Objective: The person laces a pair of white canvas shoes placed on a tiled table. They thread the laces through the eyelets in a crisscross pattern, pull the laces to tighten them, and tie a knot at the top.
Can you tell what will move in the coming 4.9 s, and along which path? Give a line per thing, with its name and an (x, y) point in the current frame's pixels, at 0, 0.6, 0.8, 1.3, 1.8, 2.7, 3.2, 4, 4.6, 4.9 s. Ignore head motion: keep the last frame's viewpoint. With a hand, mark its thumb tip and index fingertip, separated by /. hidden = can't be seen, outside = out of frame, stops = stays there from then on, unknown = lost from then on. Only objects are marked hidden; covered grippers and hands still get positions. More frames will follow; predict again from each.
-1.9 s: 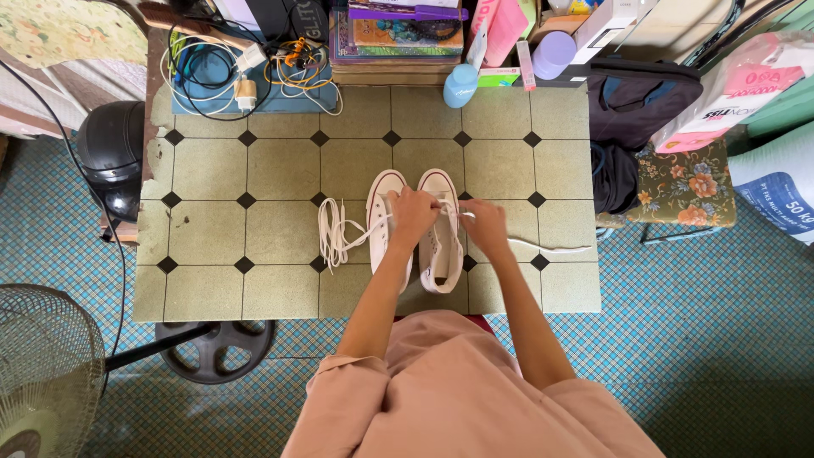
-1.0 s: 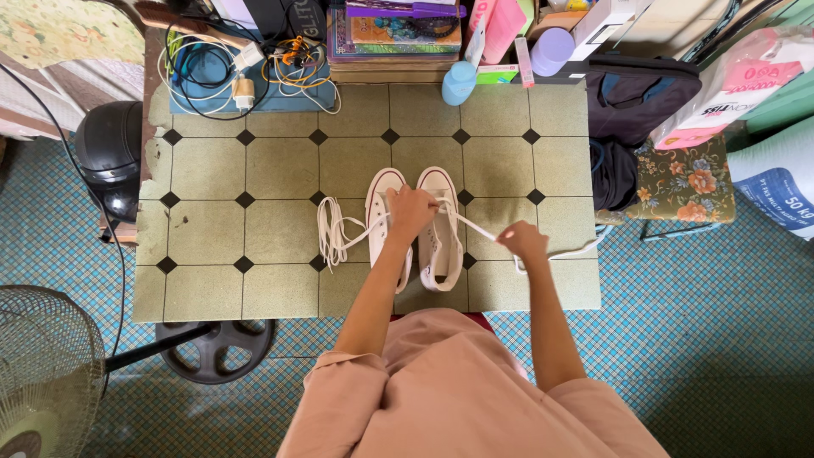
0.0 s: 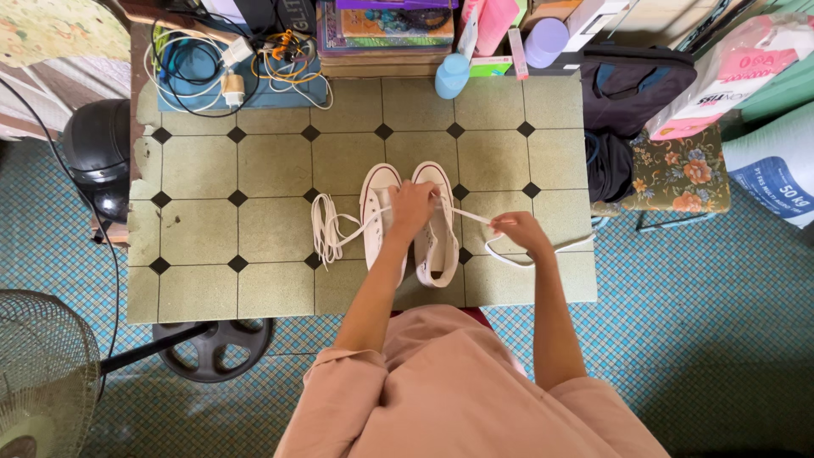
white shoelace: (463, 214) (458, 213) (456, 213) (442, 203) (425, 200) (429, 199) (424, 194) (444, 202) stops
left hand: (433, 198)/(436, 196) (416, 204)/(406, 202) (416, 203)/(406, 203) (399, 198)/(394, 202) (414, 186)/(409, 197) (420, 184)/(410, 196) (408, 177)/(405, 192) (439, 208)/(442, 201) (440, 211)/(438, 210) (443, 212)/(442, 210)
right hand: (494, 226)/(492, 226) (492, 233)/(493, 235) (485, 234)/(487, 236) (483, 230)/(485, 226) (419, 189)/(410, 186) (436, 181)/(421, 176) (431, 195)/(429, 197) (450, 216)/(458, 208) (459, 222)/(452, 215) (458, 220)/(452, 215)

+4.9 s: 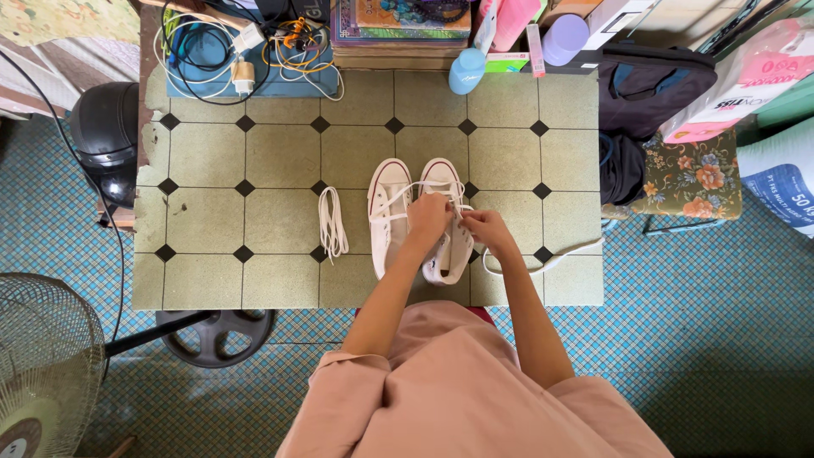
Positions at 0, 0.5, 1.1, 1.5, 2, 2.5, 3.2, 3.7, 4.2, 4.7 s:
white shoelace: (455, 204) (456, 204) (471, 221) (462, 212) (464, 217) (481, 225) (458, 215) (479, 224) (484, 235) (483, 261)
right hand: (464, 221)/(457, 216) (465, 219)/(462, 220) (511, 241)/(510, 240) (469, 217)/(468, 208) (471, 223)/(474, 220) (515, 237)/(518, 237) (460, 221)/(458, 214) (492, 229)/(492, 227) (501, 227)/(501, 220) (458, 221)/(461, 218)

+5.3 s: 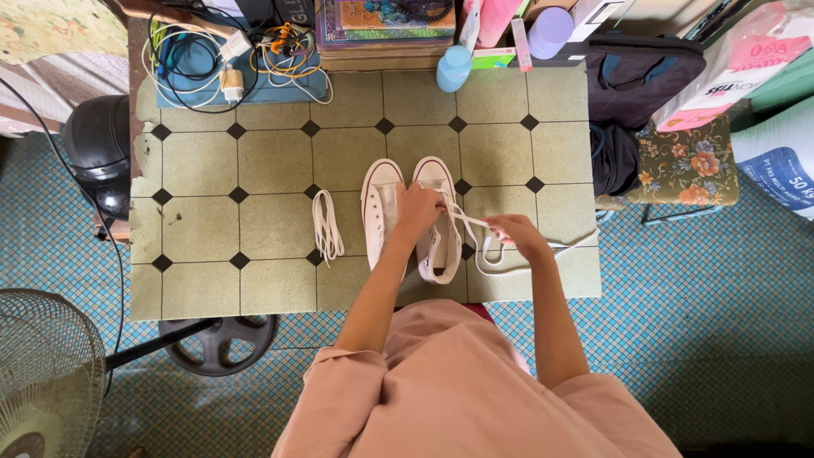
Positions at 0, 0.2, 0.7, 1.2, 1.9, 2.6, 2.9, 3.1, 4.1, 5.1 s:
white shoelace: (481, 226) (482, 237) (481, 255) (480, 237) (482, 253) (481, 236) (491, 218) (483, 213) (485, 195) (478, 202)
left hand: (443, 209)/(444, 207) (443, 208)/(444, 208) (439, 207)/(442, 208) (432, 193)/(436, 195) (421, 189)/(428, 190) (433, 203)/(437, 202) (440, 193)/(442, 192) (459, 188)/(462, 184) (442, 207)/(439, 206) (463, 164)/(471, 157)
right hand: (492, 220)/(484, 224) (479, 222)/(475, 216) (452, 216)/(455, 215) (484, 235)/(482, 238) (452, 208)/(454, 200) (460, 203)/(455, 214) (479, 190)/(478, 205) (480, 186)/(482, 204) (559, 156)/(548, 177) (503, 176)/(494, 190)

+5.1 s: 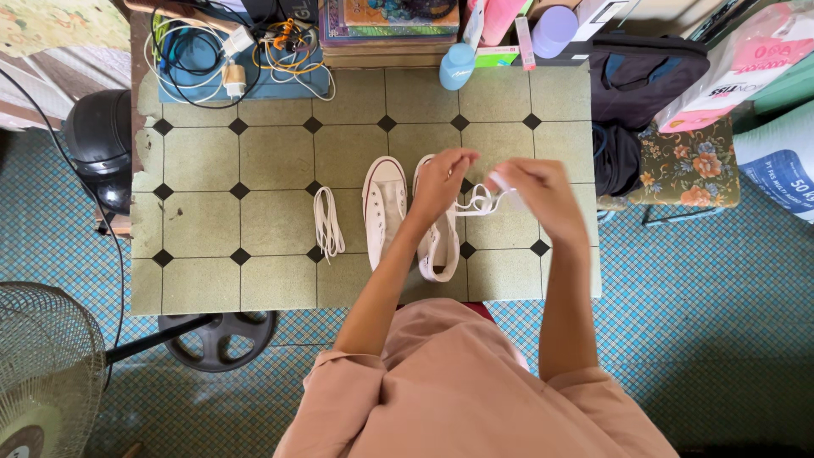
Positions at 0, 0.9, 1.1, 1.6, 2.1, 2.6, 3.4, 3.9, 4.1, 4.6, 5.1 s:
white shoelace: (481, 200) (477, 209) (480, 212) (480, 212) (484, 196) (484, 198) (484, 198) (483, 198) (482, 198) (427, 204) (426, 205)
left hand: (466, 162)/(474, 156) (474, 212)/(474, 213) (483, 222)/(478, 223) (444, 203)/(437, 207) (420, 210)/(419, 210) (418, 210)/(420, 211) (418, 211)/(422, 209) (419, 205)/(420, 207) (414, 202)/(414, 205) (353, 209)/(354, 209) (358, 210)/(347, 213)
right hand: (506, 175)/(497, 189) (474, 182)/(464, 176) (474, 177)/(464, 171) (464, 180)/(462, 173) (441, 211)/(445, 205) (440, 203)/(444, 199) (435, 206)/(441, 203) stops

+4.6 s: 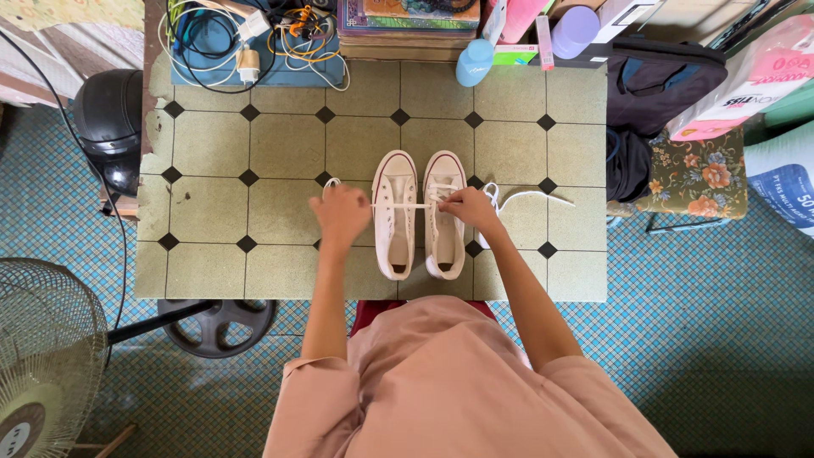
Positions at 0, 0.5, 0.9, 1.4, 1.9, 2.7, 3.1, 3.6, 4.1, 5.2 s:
left hand: (361, 206)/(361, 206) (365, 206)/(354, 209) (431, 205)/(423, 201) (377, 208)/(374, 213) (367, 210)/(359, 211) (387, 207)/(384, 214) (361, 225)/(360, 231) (378, 201)/(373, 187) (406, 203)/(404, 204) (396, 209)/(391, 211)
right hand: (440, 208)/(445, 207) (440, 207)/(446, 208) (440, 207)/(447, 207) (441, 207)/(446, 206) (440, 205)/(443, 208) (440, 205)/(444, 207) (443, 203)/(447, 201) (446, 198)/(448, 195) (452, 195)/(452, 190) (445, 210)/(441, 200)

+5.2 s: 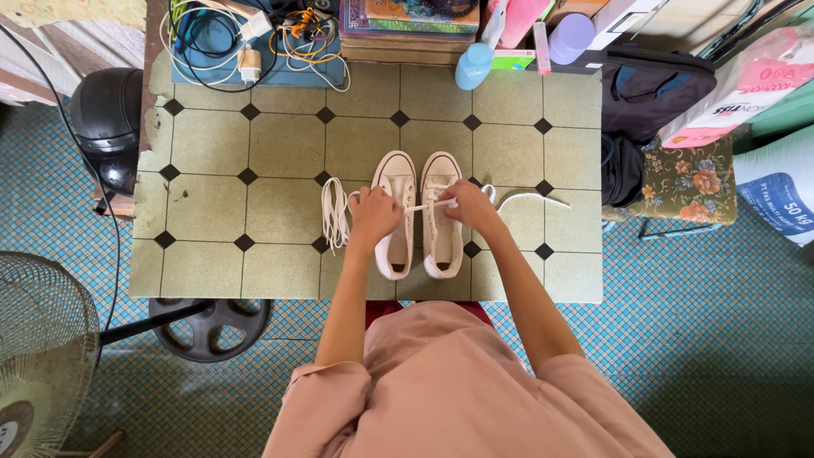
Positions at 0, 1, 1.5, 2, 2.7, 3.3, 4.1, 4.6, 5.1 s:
white shoelace: (432, 204) (440, 202) (463, 200) (472, 193) (474, 183) (461, 194) (431, 193) stops
left hand: (398, 209)/(392, 211) (402, 204)/(402, 202) (468, 203)/(472, 195) (442, 200)/(443, 200) (469, 179)/(468, 182) (448, 186)/(443, 182) (423, 218)/(425, 220) (426, 219)/(429, 221) (412, 220)/(409, 217)
right hand: (447, 211)/(442, 201) (457, 208)/(461, 218) (475, 197)/(479, 203) (500, 191)/(499, 202) (490, 181)/(490, 189) (485, 178)/(476, 187) (442, 223)/(445, 213) stops

